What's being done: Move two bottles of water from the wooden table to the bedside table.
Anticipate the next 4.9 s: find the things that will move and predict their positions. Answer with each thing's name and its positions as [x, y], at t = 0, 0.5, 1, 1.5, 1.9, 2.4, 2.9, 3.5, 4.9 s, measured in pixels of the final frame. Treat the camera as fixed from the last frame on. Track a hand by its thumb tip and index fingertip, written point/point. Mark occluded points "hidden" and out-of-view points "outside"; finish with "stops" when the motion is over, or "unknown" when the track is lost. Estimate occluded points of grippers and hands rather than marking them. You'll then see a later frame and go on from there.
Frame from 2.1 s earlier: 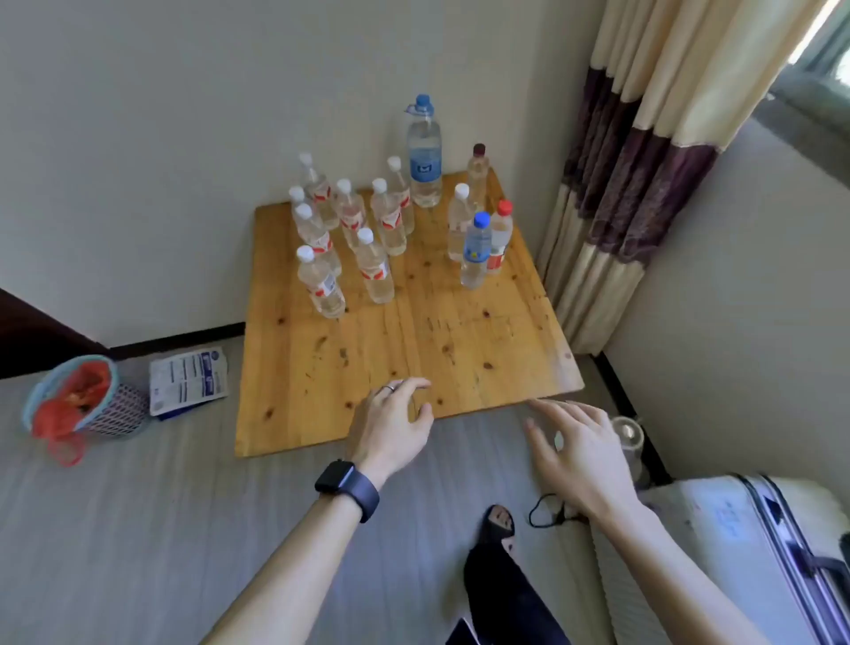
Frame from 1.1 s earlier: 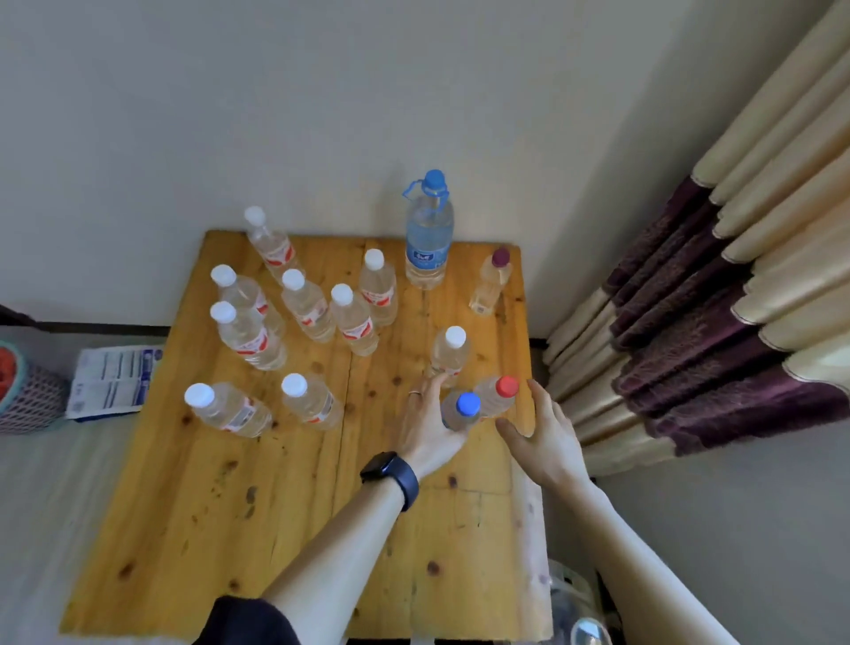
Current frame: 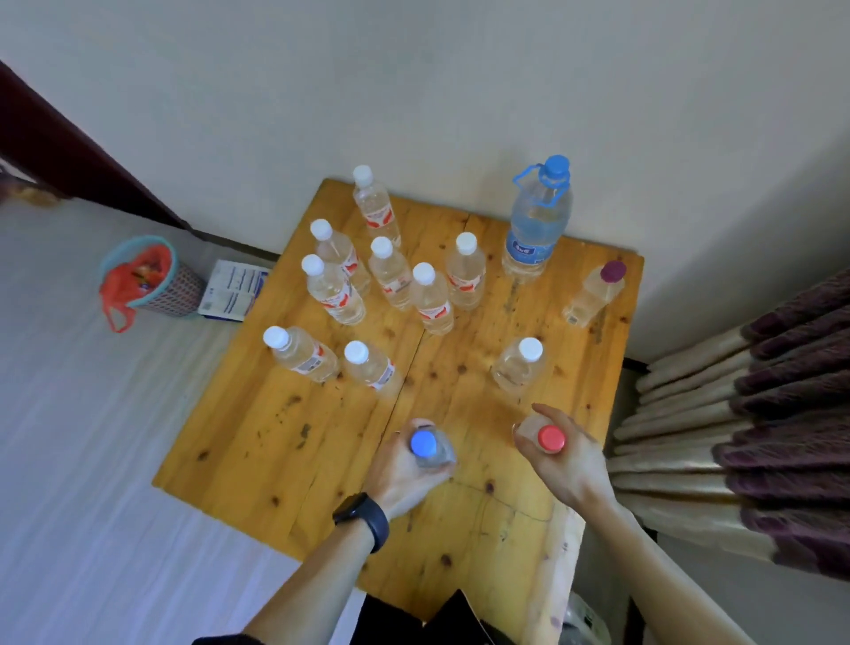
small blue-capped water bottle: [430, 447] [252, 565] outside outside hidden hidden hidden hidden hidden
red-capped water bottle: [541, 434] [339, 531] outside outside outside hidden hidden hidden hidden
left hand: [462, 469]/[440, 431] [268, 573]/[240, 549] outside outside unknown
right hand: [519, 437]/[535, 406] [307, 547]/[315, 518] outside outside unknown

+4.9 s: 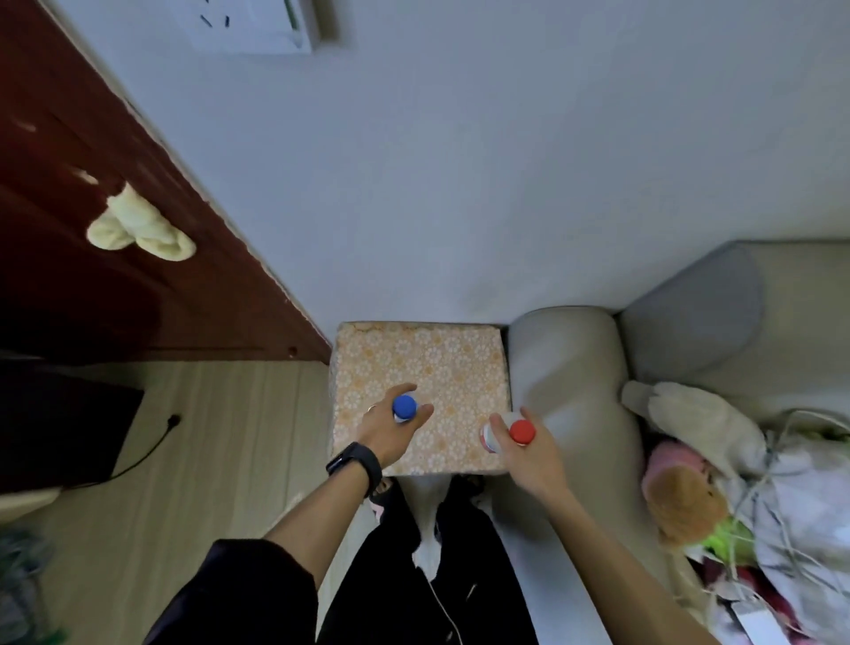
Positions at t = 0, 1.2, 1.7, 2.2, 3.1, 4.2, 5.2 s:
small blue-capped water bottle: [405, 411] [470, 307] [491, 294] [486, 301] [477, 344] hidden hidden
red-capped water bottle: [507, 432] [505, 313] [513, 305] [513, 306] [513, 345] hidden hidden
left hand: [428, 401]/[415, 386] [476, 336]/[458, 312] [496, 317]/[476, 304] [479, 332]/[457, 304] [264, 491]/[226, 468] unknown
right hand: [493, 415]/[516, 409] [487, 330]/[506, 311] [496, 322]/[512, 305] [499, 327]/[516, 305] [343, 417]/[330, 415] unknown

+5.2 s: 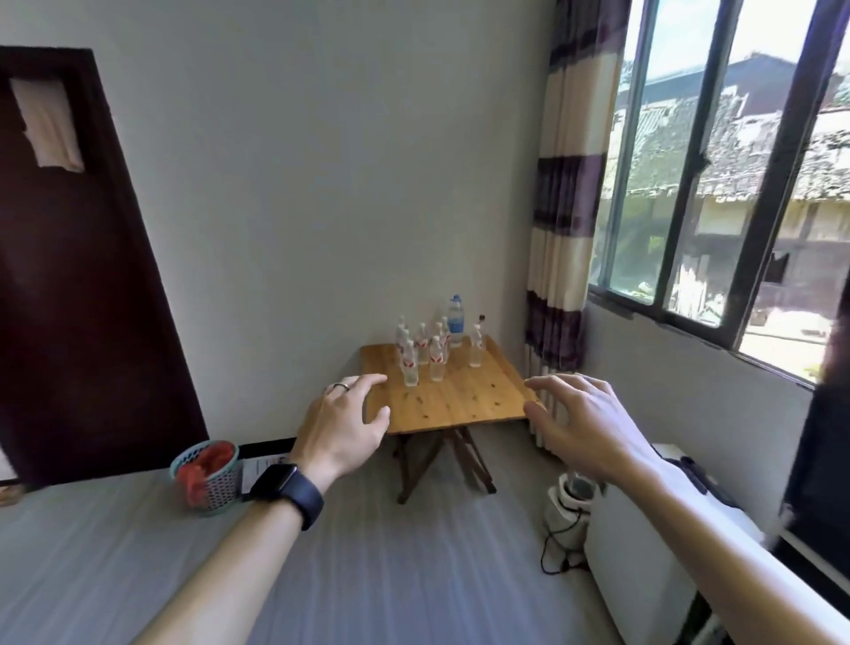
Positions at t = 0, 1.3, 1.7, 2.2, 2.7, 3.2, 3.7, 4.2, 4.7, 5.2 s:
white-capped water bottle with red label: [409, 364] [409, 364] [409, 364] [409, 364] [408, 364] [403, 373] [407, 380] [406, 377] [460, 388] [513, 483]
white-capped water bottle with red label: [436, 360] [436, 360] [436, 360] [436, 360] [438, 360] [431, 373] [430, 377] [438, 379] [479, 408] [490, 545]
left hand: [386, 408]/[385, 378] [407, 348]/[405, 345] [413, 349]/[409, 348] [419, 342]/[402, 343] [420, 347]/[409, 347] [413, 353]/[401, 355] [414, 361]/[410, 361] [414, 360]/[412, 359] [462, 375]/[465, 371] [507, 464]/[516, 461]
right hand: [526, 401]/[523, 378] [444, 345]/[445, 343] [442, 348]/[446, 349] [431, 340]/[444, 339] [429, 342]/[433, 344] [423, 352]/[426, 353] [418, 359]/[422, 356] [429, 358]/[433, 355] [468, 381]/[474, 378] [485, 484]/[494, 497]

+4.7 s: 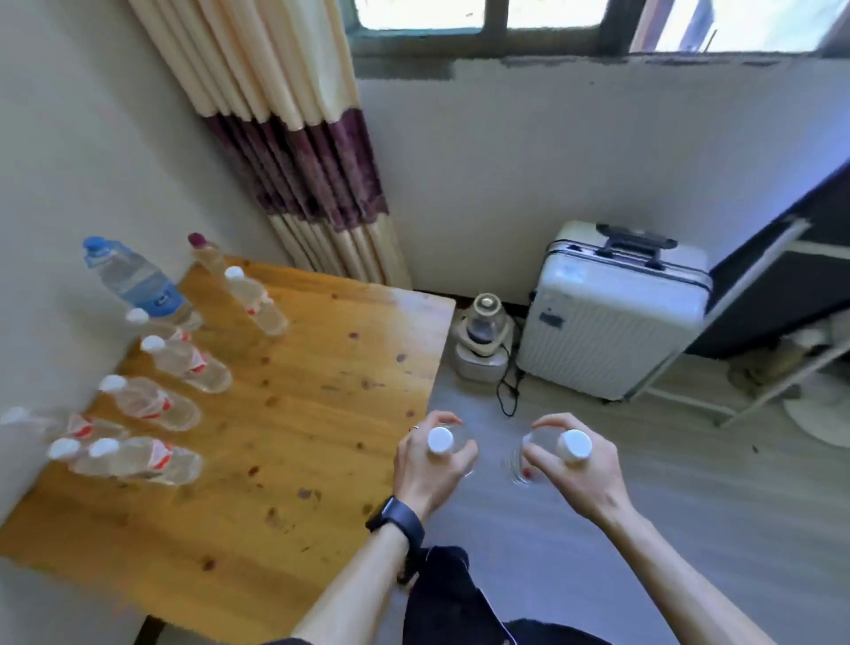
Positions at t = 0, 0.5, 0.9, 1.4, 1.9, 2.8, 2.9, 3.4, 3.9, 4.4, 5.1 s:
white-capped water bottle with red label: [446, 446] outside outside outside hidden hidden hidden hidden hidden hidden hidden
white-capped water bottle with red label: [547, 453] outside outside hidden hidden hidden hidden hidden hidden hidden hidden
left hand: [475, 447]/[463, 430] outside outside unknown
right hand: [529, 455]/[535, 439] outside outside unknown

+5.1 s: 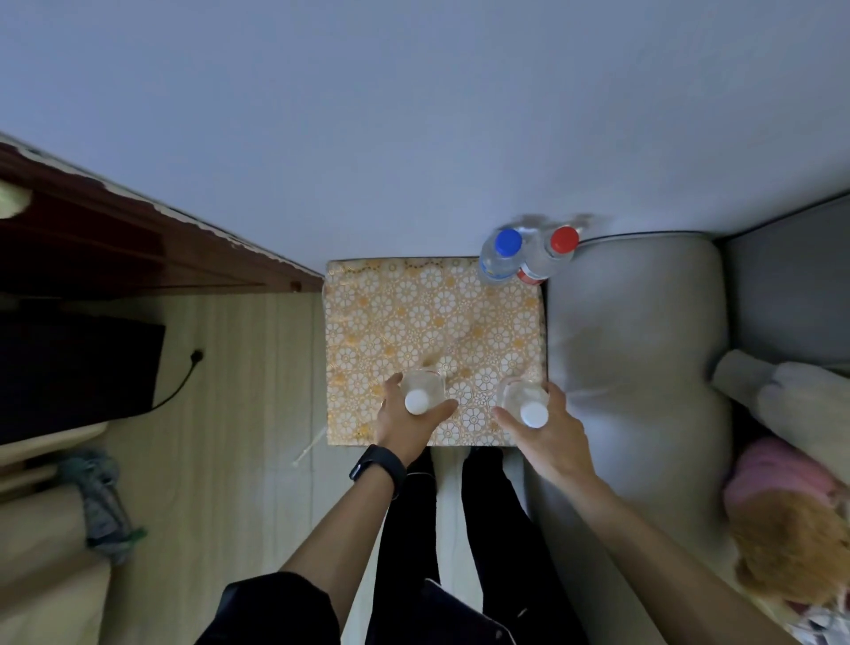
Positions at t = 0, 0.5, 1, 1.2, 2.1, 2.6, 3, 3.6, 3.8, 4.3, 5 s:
white-capped water bottle with red label: [421, 392] [494, 336] [502, 296] [503, 294] [504, 293] [507, 297] [507, 297] [507, 297] hidden hidden hidden
white-capped water bottle with red label: [526, 403] [563, 336] [548, 296] [551, 293] [553, 292] [550, 296] [550, 296] [550, 296] hidden hidden hidden
left hand: [456, 400]/[404, 371] [521, 346]/[481, 321] [520, 324]/[489, 283] [523, 312]/[488, 283] [522, 316]/[491, 283] [501, 360]/[466, 316] [423, 465]/[393, 421] outside outside unknown
right hand: [493, 410]/[540, 386] [533, 345]/[561, 325] [529, 313]/[543, 286] [530, 297]/[544, 282] [532, 297]/[543, 282] [540, 349]/[567, 322] [494, 437]/[485, 430] outside outside unknown

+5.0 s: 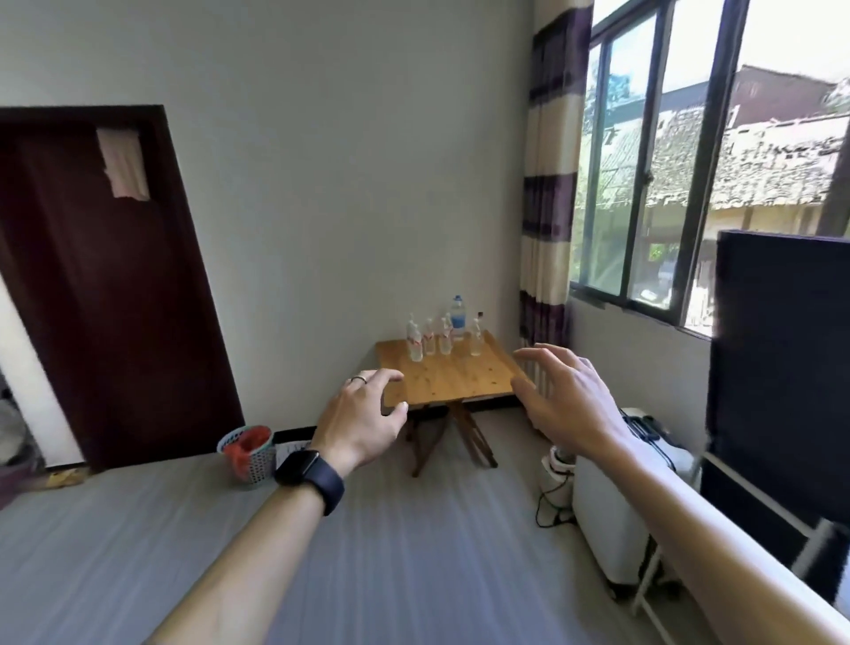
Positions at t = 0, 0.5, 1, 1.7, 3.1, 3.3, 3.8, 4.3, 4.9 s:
white-capped clear water bottle: [475, 338] [475, 338] [475, 338] [475, 338] [472, 338] [462, 346] [454, 360] [468, 364] [481, 377]
purple-capped bottle: [479, 323] [479, 323] [479, 323] [479, 323] [481, 329] [480, 337] [473, 351] [478, 353] [507, 376]
left hand: [403, 404]/[402, 377] [412, 339]/[409, 328] [425, 309]/[423, 302] [462, 307]/[460, 305] [472, 325]/[470, 325] [463, 330]/[460, 332] [459, 345]/[457, 343] [468, 350]/[469, 347] [489, 364]/[488, 362]
right hand: [514, 379]/[516, 352] [476, 319]/[481, 303] [477, 299]/[481, 291] [493, 305]/[497, 303] [480, 323]/[481, 324] [481, 334]/[481, 333] [469, 349]/[473, 349] [470, 350]/[477, 351] [506, 370]/[511, 374]

